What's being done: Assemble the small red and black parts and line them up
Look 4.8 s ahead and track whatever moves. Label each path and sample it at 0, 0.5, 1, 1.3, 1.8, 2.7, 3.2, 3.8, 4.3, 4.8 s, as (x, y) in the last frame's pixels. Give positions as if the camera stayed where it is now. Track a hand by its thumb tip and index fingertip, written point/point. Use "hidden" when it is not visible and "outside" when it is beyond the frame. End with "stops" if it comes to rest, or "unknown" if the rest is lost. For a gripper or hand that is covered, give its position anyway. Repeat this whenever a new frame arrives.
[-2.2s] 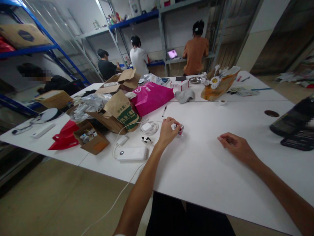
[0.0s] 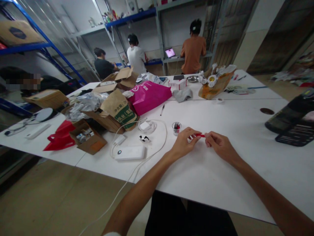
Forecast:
small red part: (199, 135) (202, 139) (198, 140) (199, 136) (201, 136) (195, 127) (196, 135) (185, 138) (182, 140) (180, 141)
tiny metal screw piece: hidden hidden hidden hidden hidden (211, 129) (207, 136) hidden hidden hidden
left hand: (202, 137)/(204, 136) (202, 139)/(203, 143) (201, 134)/(194, 147) (203, 138)/(202, 136) (201, 135)/(199, 140) (198, 130)/(193, 130) (199, 138)/(197, 136) (186, 142)/(187, 141) (182, 145)/(182, 145) (181, 147)/(182, 146)
right hand: (205, 135)/(208, 144) (204, 138)/(206, 147) (204, 143)/(201, 142) (203, 140)/(202, 139) (203, 139)/(203, 138) (210, 132)/(212, 130) (207, 138)/(207, 138) (210, 142)/(219, 145) stops

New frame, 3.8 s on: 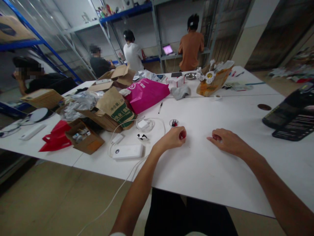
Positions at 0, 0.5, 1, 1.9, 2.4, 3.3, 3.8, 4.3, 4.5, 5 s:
small red part: (183, 136) (180, 138) stops
small black part: hidden hidden hidden hidden hidden hidden hidden (174, 122) (171, 112) (204, 138)
left hand: (184, 140)/(185, 138) (180, 143)/(180, 143) (179, 144)/(180, 143) (175, 142)/(181, 143) (175, 142)/(182, 142) (174, 142)/(180, 141) (170, 126)/(169, 126) (172, 119)/(171, 119) (172, 111)/(173, 111) (208, 142)/(210, 137)
right hand: (208, 138)/(216, 142) (208, 139)/(216, 141) (208, 139)/(216, 141) (208, 139)/(215, 141) (208, 139)/(215, 141) (208, 139)/(215, 141) (208, 136)/(217, 135) (210, 133)/(217, 135) (211, 131)/(216, 135) (207, 134)/(207, 144)

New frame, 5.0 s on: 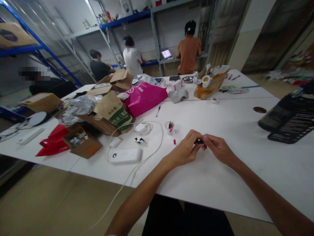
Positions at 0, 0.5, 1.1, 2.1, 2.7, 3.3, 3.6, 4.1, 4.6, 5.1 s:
left hand: (203, 146)/(205, 141) (200, 143)/(200, 141) (200, 140)/(200, 144) (199, 139)/(195, 149) (194, 143)/(194, 144) (195, 143)/(198, 140) (194, 144)/(195, 145) (196, 140)/(188, 152) (199, 141)/(198, 138) (198, 140)/(196, 144)
right hand: (202, 138)/(203, 148) (202, 136)/(206, 149) (203, 139)/(204, 146) (201, 145)/(199, 147) (199, 139)/(202, 150) (199, 139)/(204, 149) (198, 143)/(202, 151) (201, 147)/(197, 148) (203, 139)/(203, 148) (199, 143)/(198, 140)

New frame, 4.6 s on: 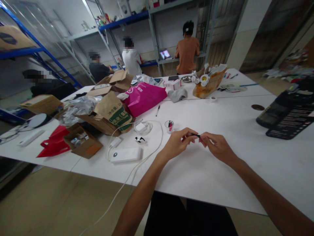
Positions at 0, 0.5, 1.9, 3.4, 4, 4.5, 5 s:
small black part: (196, 135) (196, 137) (180, 138) (177, 140) stops
tiny metal screw piece: hidden (198, 137) (204, 138) (209, 139) (212, 140) stops
left hand: (198, 138)/(198, 135) (197, 137)/(196, 141) (180, 141)/(181, 138) (177, 144)/(181, 143) (182, 137)/(180, 132) (166, 123)/(166, 121) (169, 122)/(172, 121)
right hand: (202, 136)/(203, 145) (198, 140)/(198, 137) (206, 139)/(204, 140) (211, 141)/(210, 140) (212, 131)/(213, 127) (227, 118)/(229, 119) (219, 126)/(219, 125)

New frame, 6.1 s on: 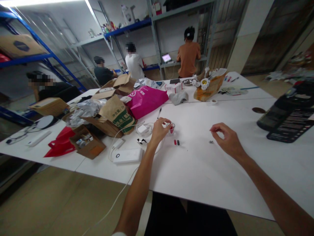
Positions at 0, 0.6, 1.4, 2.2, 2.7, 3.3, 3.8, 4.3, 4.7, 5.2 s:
small black part: (170, 125) (170, 120) (201, 137) (200, 137) (198, 136) (196, 136) (191, 127) (187, 127) (185, 139) (181, 142)
tiny metal screw piece: hidden hidden hidden hidden hidden (200, 136) (206, 130) (212, 127) (206, 138) (206, 140)
left hand: (171, 125)/(171, 124) (172, 118)/(172, 115) (199, 141)/(202, 136) (198, 137)/(197, 141) (198, 138)/(198, 137) (198, 139)/(198, 136) (190, 128)/(192, 133) (189, 130)/(187, 128) (186, 142)/(187, 139) (182, 146)/(184, 142)
right hand: (213, 132)/(212, 132) (208, 132)/(209, 131) (204, 134)/(205, 148) (201, 140)/(198, 138) (202, 137)/(201, 137) (200, 139)/(201, 136) (206, 132)/(208, 130) (211, 128)/(213, 127) (207, 140)/(208, 140) (207, 142)/(209, 142)

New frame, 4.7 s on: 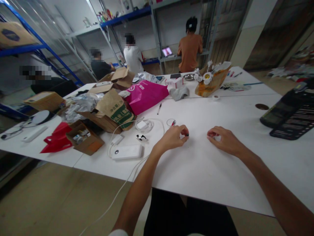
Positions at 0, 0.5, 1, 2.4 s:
small black part: (186, 135) (182, 138) stops
left hand: (188, 138)/(188, 136) (183, 142)/(185, 139) (181, 142)/(184, 139) (183, 143)/(185, 142)

